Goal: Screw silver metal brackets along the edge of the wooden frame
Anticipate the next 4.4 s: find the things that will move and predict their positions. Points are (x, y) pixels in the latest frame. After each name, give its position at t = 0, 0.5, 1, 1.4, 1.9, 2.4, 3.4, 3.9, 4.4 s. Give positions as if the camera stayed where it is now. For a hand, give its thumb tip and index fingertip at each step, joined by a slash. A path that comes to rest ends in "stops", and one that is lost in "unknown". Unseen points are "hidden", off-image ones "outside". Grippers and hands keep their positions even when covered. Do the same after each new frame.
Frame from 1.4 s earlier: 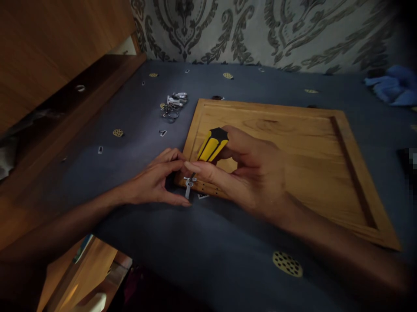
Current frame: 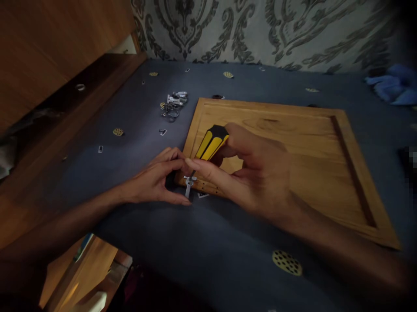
yellow and black screwdriver: (207, 151) (195, 165) (197, 154) (198, 147) (218, 130) (204, 145) (220, 140) (208, 149) hidden
left hand: (196, 204)/(190, 179) (186, 201)/(192, 171) unknown
right hand: (186, 157)/(208, 166) (177, 174)/(185, 172) unknown

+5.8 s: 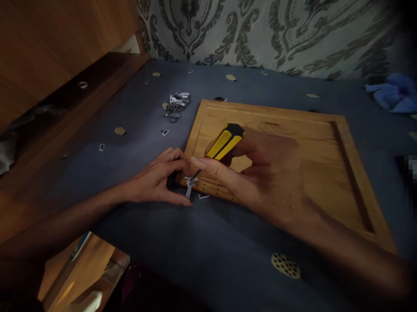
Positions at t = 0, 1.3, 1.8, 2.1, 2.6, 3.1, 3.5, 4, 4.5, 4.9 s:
right hand: (183, 159)/(209, 167) (201, 140)/(230, 149) (194, 141)/(208, 134) (193, 145)/(216, 150) (191, 154)/(210, 161) (181, 164)/(204, 164) (184, 162)/(201, 174) (197, 150)/(228, 162) (186, 159)/(209, 166) (184, 163)/(207, 169)

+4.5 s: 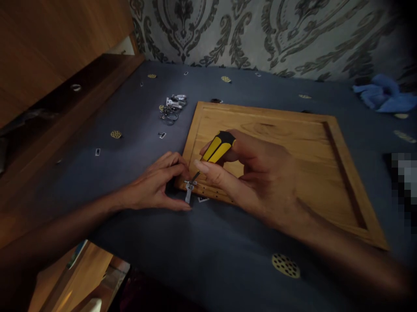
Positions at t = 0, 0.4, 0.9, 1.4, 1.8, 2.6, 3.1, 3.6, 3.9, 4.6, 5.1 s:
yellow and black screwdriver: (211, 156) (208, 161) (208, 166) (229, 153) (225, 147) (213, 150) stops
right hand: (186, 165)/(208, 171) (183, 169)/(206, 174) (184, 171)/(210, 179) (196, 150)/(224, 166) (195, 144)/(220, 157) (208, 144)/(213, 134) (164, 140)/(165, 129) (154, 143)/(155, 133) (152, 133)/(155, 125) (195, 180)/(192, 183) (195, 187)/(188, 191)

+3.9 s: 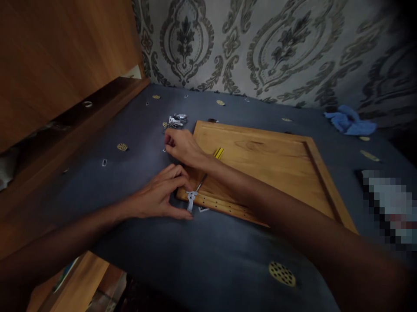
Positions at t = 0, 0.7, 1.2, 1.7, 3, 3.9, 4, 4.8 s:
yellow and black screwdriver: (216, 158) (216, 158) (216, 158) (216, 158) (216, 158) (223, 153) (222, 155) (214, 163)
right hand: (156, 146)/(158, 139) (197, 190)/(194, 193) (196, 197)/(190, 201) (195, 195)/(192, 206) (213, 165)/(210, 160) (219, 135)/(222, 146) (218, 135)/(223, 150) (209, 153)/(214, 162)

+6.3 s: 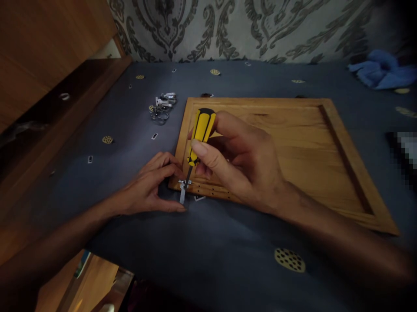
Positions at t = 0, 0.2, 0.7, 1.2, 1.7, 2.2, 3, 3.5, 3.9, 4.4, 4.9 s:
yellow and black screwdriver: (196, 149) (194, 148) (191, 152) (185, 151) (178, 142) (173, 146) (180, 143) (184, 148) (200, 138) (197, 141) (192, 151)
right hand: (176, 148)/(201, 154) (177, 153)/(202, 160) (173, 161)/(199, 162) (163, 168)/(184, 165) (155, 155)/(175, 155) (156, 161)/(174, 154) (163, 159)/(184, 158) (158, 152)/(188, 160) (163, 132)/(206, 146) (163, 141)/(200, 151) (163, 159)/(200, 159)

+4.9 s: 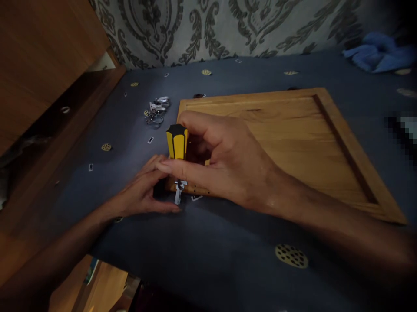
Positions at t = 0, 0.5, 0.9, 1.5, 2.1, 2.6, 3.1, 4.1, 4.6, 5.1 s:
yellow and black screwdriver: (178, 153) (179, 149) (176, 155) (171, 164) (173, 158) (173, 161) (167, 174) (179, 151) (168, 168) (198, 127)
right hand: (151, 162)/(186, 159) (148, 162)/(184, 156) (152, 165)/(179, 160) (145, 175)/(185, 173) (149, 174)/(170, 170) (148, 175)/(175, 180) (146, 178)/(183, 178) (148, 159)/(181, 165) (152, 183)/(187, 190) (154, 102)/(201, 142)

